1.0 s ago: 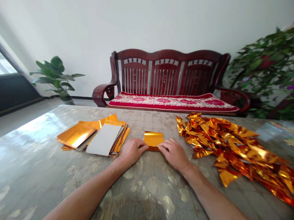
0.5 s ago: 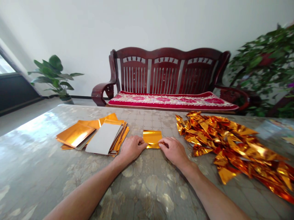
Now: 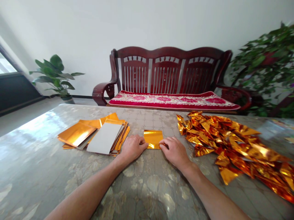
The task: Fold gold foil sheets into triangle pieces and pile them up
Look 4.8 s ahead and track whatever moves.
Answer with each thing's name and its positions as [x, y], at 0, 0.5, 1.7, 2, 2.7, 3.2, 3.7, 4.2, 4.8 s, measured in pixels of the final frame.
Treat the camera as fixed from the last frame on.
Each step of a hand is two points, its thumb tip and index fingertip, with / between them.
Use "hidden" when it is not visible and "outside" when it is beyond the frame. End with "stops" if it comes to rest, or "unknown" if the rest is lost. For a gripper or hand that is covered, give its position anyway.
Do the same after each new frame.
left hand: [146, 143]/[142, 147] [146, 144]/[142, 146] [145, 157]/[152, 148] [145, 155]/[148, 151] [142, 149]/[145, 148] [147, 141]/[141, 140] [144, 144]/[139, 139] [142, 144]/[138, 139] [138, 140]/[135, 138]
right hand: [162, 144]/[160, 145] [161, 144]/[160, 145] [165, 154]/[159, 151] [166, 150]/[163, 150] [167, 150]/[163, 146] [163, 147]/[163, 147] [159, 148]/[159, 147] [159, 148]/[160, 149] [154, 150]/[157, 154]

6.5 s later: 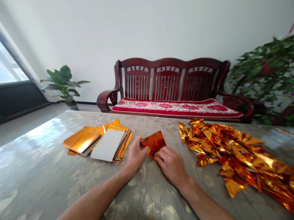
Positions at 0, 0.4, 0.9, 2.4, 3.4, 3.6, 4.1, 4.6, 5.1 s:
left hand: [146, 147]/[146, 141] [153, 152]/[152, 154] [151, 151]/[148, 154] [148, 147]/[148, 148] [149, 148]/[148, 146] [149, 148]/[150, 148] [151, 157]/[152, 157] [153, 160]/[156, 157] [152, 159]/[158, 156]
right hand: [157, 155]/[157, 157] [160, 156]/[157, 153] [161, 155]/[159, 153] [162, 150]/[162, 153] [162, 150]/[162, 151] [162, 150]/[162, 152] [162, 150]/[162, 151] [165, 152]/[163, 151] [166, 150]/[162, 148]

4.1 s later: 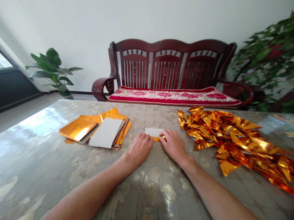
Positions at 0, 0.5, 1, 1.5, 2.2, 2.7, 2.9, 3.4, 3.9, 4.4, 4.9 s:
gold foil sheet with white backing: [155, 134] [156, 135] [155, 135] [155, 135] [155, 135] [153, 140] [153, 145] stops
left hand: [150, 143]/[151, 143] [152, 146]/[155, 143] [151, 145]/[156, 142] [152, 147]/[158, 142] [146, 147]/[150, 140] [147, 139]/[150, 134] [147, 140]/[154, 136] [148, 139]/[152, 132] stops
right hand: [161, 137]/[161, 137] [163, 138]/[162, 137] [165, 137]/[161, 134] [164, 138]/[161, 137] [166, 141]/[164, 143] [154, 153]/[150, 155] [160, 145]/[153, 145] [160, 143]/[151, 142] [159, 143]/[151, 142] [158, 143]/[151, 142] [157, 145]/[151, 143]

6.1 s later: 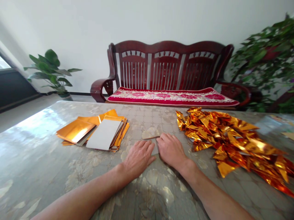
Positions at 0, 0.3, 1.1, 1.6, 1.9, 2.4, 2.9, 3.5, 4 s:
gold foil sheet with white backing: [155, 146] [156, 146] [156, 141] [154, 141] stops
left hand: [154, 157]/[154, 149] [152, 155]/[151, 149] [152, 145]/[150, 148] [148, 144]/[145, 147] [148, 142]/[144, 145] [147, 142]/[143, 146] [145, 142]/[142, 146] [143, 141]/[142, 145] [143, 142]/[141, 140]
right hand: [160, 143]/[159, 144] [164, 149]/[159, 144] [163, 139]/[164, 143] [161, 138]/[164, 142] stops

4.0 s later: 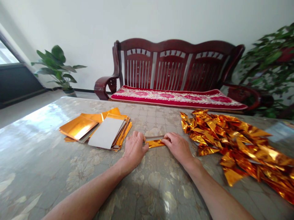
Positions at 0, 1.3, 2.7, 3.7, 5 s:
left hand: [146, 143]/[144, 141] [151, 154]/[157, 146] [152, 151]/[152, 151] [148, 143]/[151, 140] [148, 142]/[150, 139]
right hand: [163, 139]/[165, 142] [167, 147]/[160, 145] [159, 148]/[160, 152] [156, 148]/[158, 150] [160, 144]/[158, 147]

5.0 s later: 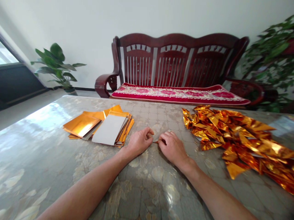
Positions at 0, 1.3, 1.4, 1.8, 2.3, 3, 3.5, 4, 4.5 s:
left hand: [150, 138]/[152, 135] [150, 137]/[152, 134] [150, 137]/[152, 134] [150, 137]/[152, 134] [153, 139]/[152, 142] [154, 138]/[152, 140] [154, 138]/[153, 140] [154, 138]/[152, 140] [155, 140]/[158, 140]
right hand: [162, 139]/[161, 143] [163, 139]/[162, 141] [163, 139]/[162, 141] [162, 139]/[161, 141] [163, 138]/[162, 141] [162, 138]/[161, 141] [164, 138]/[162, 135] [164, 137]/[162, 134] [163, 136]/[165, 135]

